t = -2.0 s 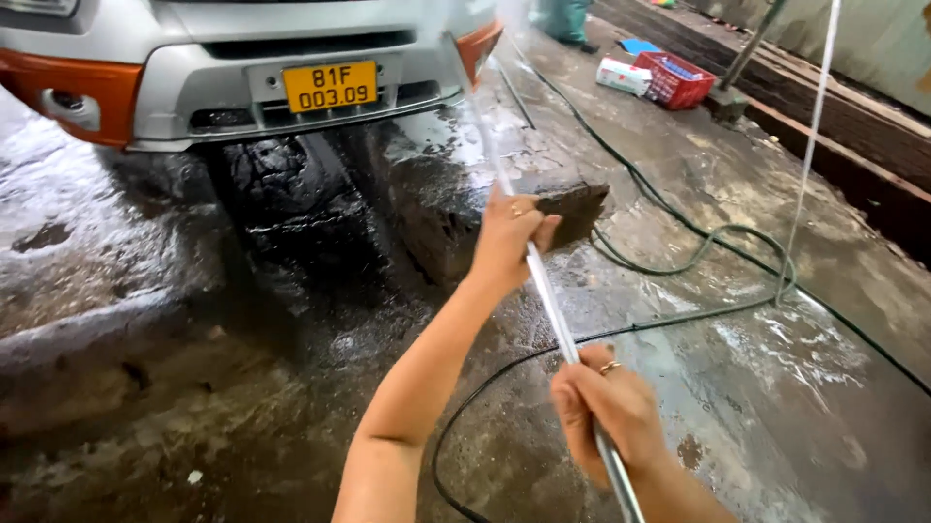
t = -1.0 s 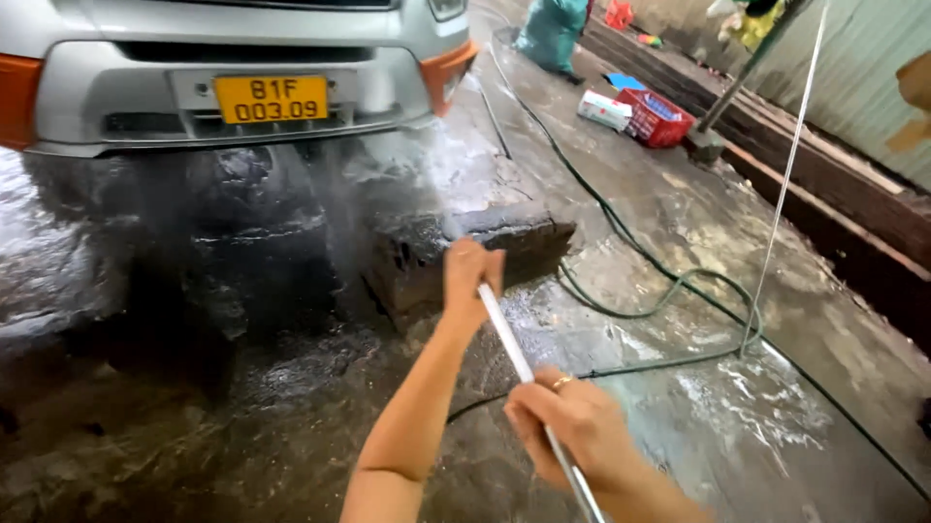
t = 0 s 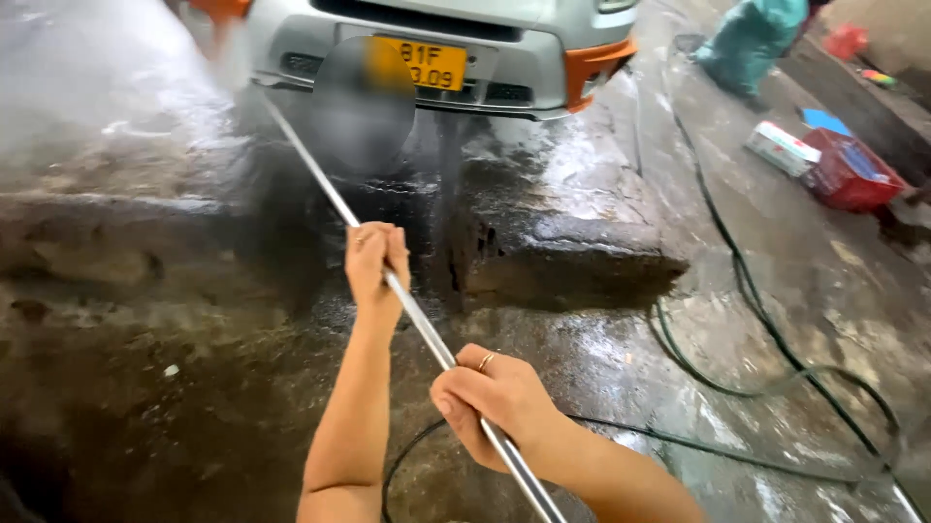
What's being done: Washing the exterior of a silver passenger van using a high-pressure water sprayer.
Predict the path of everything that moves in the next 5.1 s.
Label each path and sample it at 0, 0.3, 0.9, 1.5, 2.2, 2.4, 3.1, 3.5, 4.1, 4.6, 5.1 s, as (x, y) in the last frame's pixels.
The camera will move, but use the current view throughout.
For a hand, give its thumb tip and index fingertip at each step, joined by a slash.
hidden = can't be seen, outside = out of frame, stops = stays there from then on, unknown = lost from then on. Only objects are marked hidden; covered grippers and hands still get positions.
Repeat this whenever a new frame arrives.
metal pressure washer wand: (399, 291) (465, 278) (559, 245) (598, 230) (635, 220) (638, 223) (639, 218) (634, 196) (624, 143) (494, 145) (386, 180)
left hand: (391, 229)/(387, 244) (469, 217)/(457, 235) (569, 208)/(554, 221) (605, 193)/(584, 207) (634, 179)/(614, 196) (639, 183)/(618, 199) (637, 172)/(615, 189) (635, 157)/(612, 169) (638, 106)/(611, 117) (493, 103)/(474, 123) (356, 133)/(351, 165)
right hand: (445, 396)/(448, 406) (503, 401)/(504, 386) (583, 356)/(586, 340) (643, 335)/(642, 318) (708, 350)/(697, 327) (709, 346)/(700, 327) (734, 349)/(709, 326) (725, 347)/(702, 319) (712, 299)/(673, 287) (604, 272)/(598, 262) (550, 235)/(535, 234)

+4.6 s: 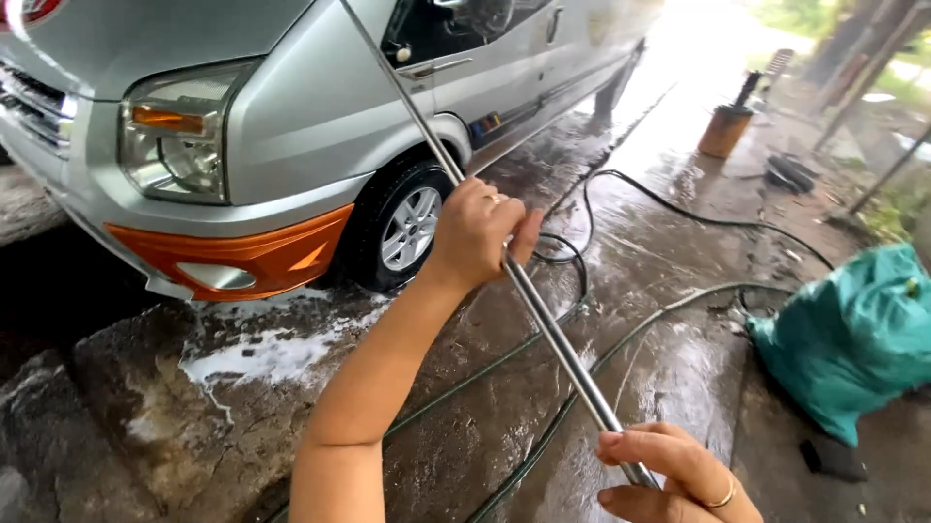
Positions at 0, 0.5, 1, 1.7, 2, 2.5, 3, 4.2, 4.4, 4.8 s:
metal pressure washer wand: (509, 264) (344, 270) (276, 288) (367, 408) (472, 345) (664, 281) (780, 243) (576, 283) (590, 284) (627, 291)
left hand: (538, 213)/(509, 231) (353, 211)/(335, 243) (278, 231)/(262, 265) (356, 355)/(355, 376) (474, 309)/(469, 322) (689, 260)/(664, 269) (821, 221)/(788, 232) (574, 266)/(563, 276) (594, 270)/(579, 283) (641, 280)/(621, 292)
right hand: (609, 520)/(611, 493) (540, 416)/(525, 404) (480, 393)/(475, 399) (527, 500)/(551, 491) (591, 453)/(611, 466) (781, 447)/(738, 473) (893, 406)/(821, 437) (666, 362)/(665, 384) (674, 373)/(680, 392) (692, 384)/(685, 401)

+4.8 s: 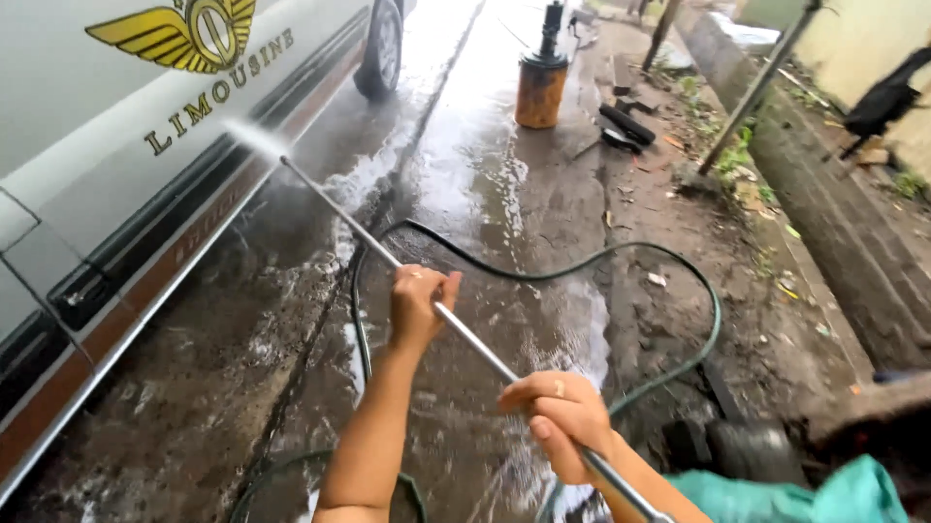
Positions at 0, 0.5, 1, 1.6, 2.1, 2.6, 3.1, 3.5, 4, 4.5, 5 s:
metal pressure washer wand: (442, 311) (494, 304) (606, 236) (564, 240) (501, 276) (503, 273) (506, 283) (522, 277) (571, 288) (595, 246) (610, 162)
left hand: (455, 275)/(442, 294) (513, 266)/(495, 281) (638, 153)/(613, 165) (571, 187)/(560, 198) (509, 244)/(499, 256) (514, 243)/(505, 252) (517, 262)/(507, 271) (537, 258)/(526, 264) (584, 277)/(574, 280) (600, 237)/(591, 240) (609, 164)/(602, 167)
right hand: (536, 419)/(537, 424) (565, 446)/(575, 460) (690, 493)/(656, 472) (657, 377)/(634, 388) (590, 359)/(585, 376) (586, 355)/(582, 369) (588, 346)/(583, 368) (613, 347)/(608, 368) (635, 348)/(629, 368) (675, 295)/(670, 319) (676, 172)/(671, 196)

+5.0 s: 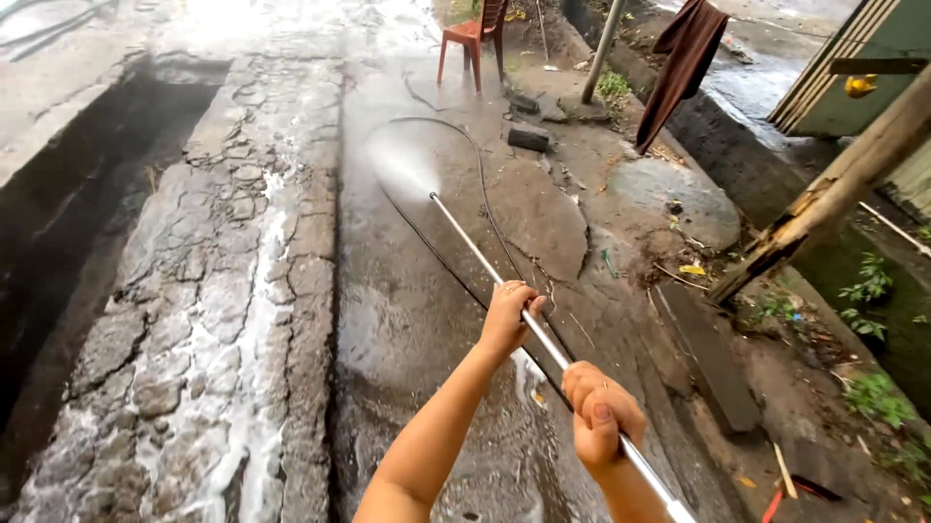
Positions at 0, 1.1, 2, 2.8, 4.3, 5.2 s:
metal pressure washer wand: (529, 320) (438, 46) (316, 14) outside outside outside
left hand: (542, 300)/(533, 302) (445, 50)/(437, 60) (294, 26)/(295, 40) outside/(263, 14) (241, 13)/(247, 21) (188, 4)/(199, 18)
right hand: (601, 402)/(596, 422) (484, 52)/(484, 70) outside outside outside outside

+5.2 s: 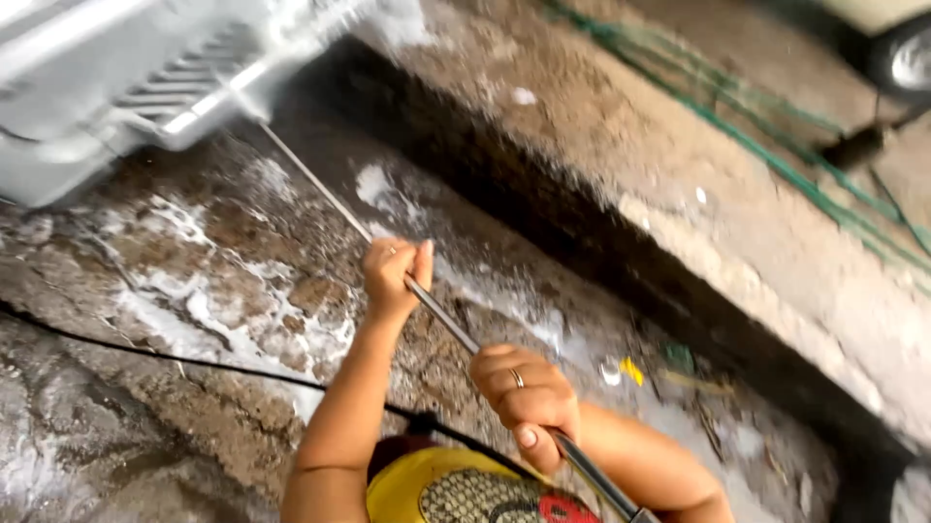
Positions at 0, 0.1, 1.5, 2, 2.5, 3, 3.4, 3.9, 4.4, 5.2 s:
metal pressure washer wand: (413, 286) (421, 279) (460, 251) (486, 207) (535, 135) (623, 42) outside outside outside outside
left hand: (427, 243)/(416, 264) (430, 235)/(418, 257) (445, 227)/(436, 245) (465, 188)/(459, 207) (508, 126)/(502, 148) (595, 39)/(588, 63) outside/(636, 5) outside/(628, 2) outside outside
right hand: (522, 430)/(526, 424) (529, 410)/(532, 408) (521, 319)/(533, 322) (545, 245)/(560, 253) (608, 147)/(616, 157) (695, 46)/(699, 56) outside/(741, 8) outside outside outside

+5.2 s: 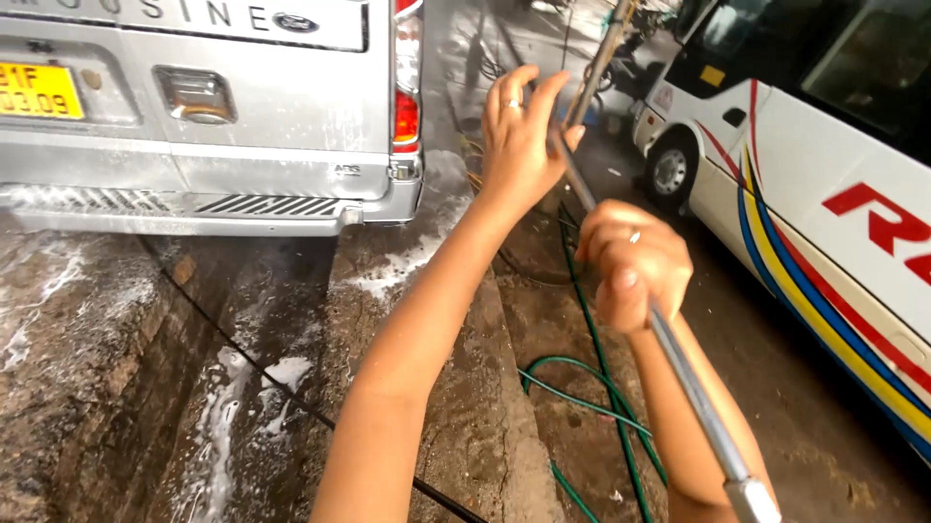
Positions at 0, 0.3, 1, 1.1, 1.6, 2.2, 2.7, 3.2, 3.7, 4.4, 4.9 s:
metal pressure washer wand: (579, 186) (612, 139) (540, 104) (513, 100) (522, 117) (494, 218) (483, 309) (520, 284) (441, 313) (404, 310) (432, 307)
left hand: (575, 126)/(562, 84) (552, 215)/(545, 189) (650, 294)/(620, 274) (623, 277)/(594, 263) (623, 304)/(602, 286) (657, 386)/(593, 370) (644, 407)/(593, 402) (666, 476)/(606, 450) (570, 436)/(516, 426) (541, 405)/(501, 394) (545, 398)/(511, 383)
right hand: (628, 266)/(618, 283) (653, 173)/(624, 193) (560, 32)/(519, 66) (528, 27)/(490, 64) (526, 63)/(498, 92) (481, 200)/(479, 220) (473, 300)/(478, 322) (503, 256)/(503, 278) (428, 294)/(424, 320) (393, 318)/(391, 330) (403, 304)/(403, 305)

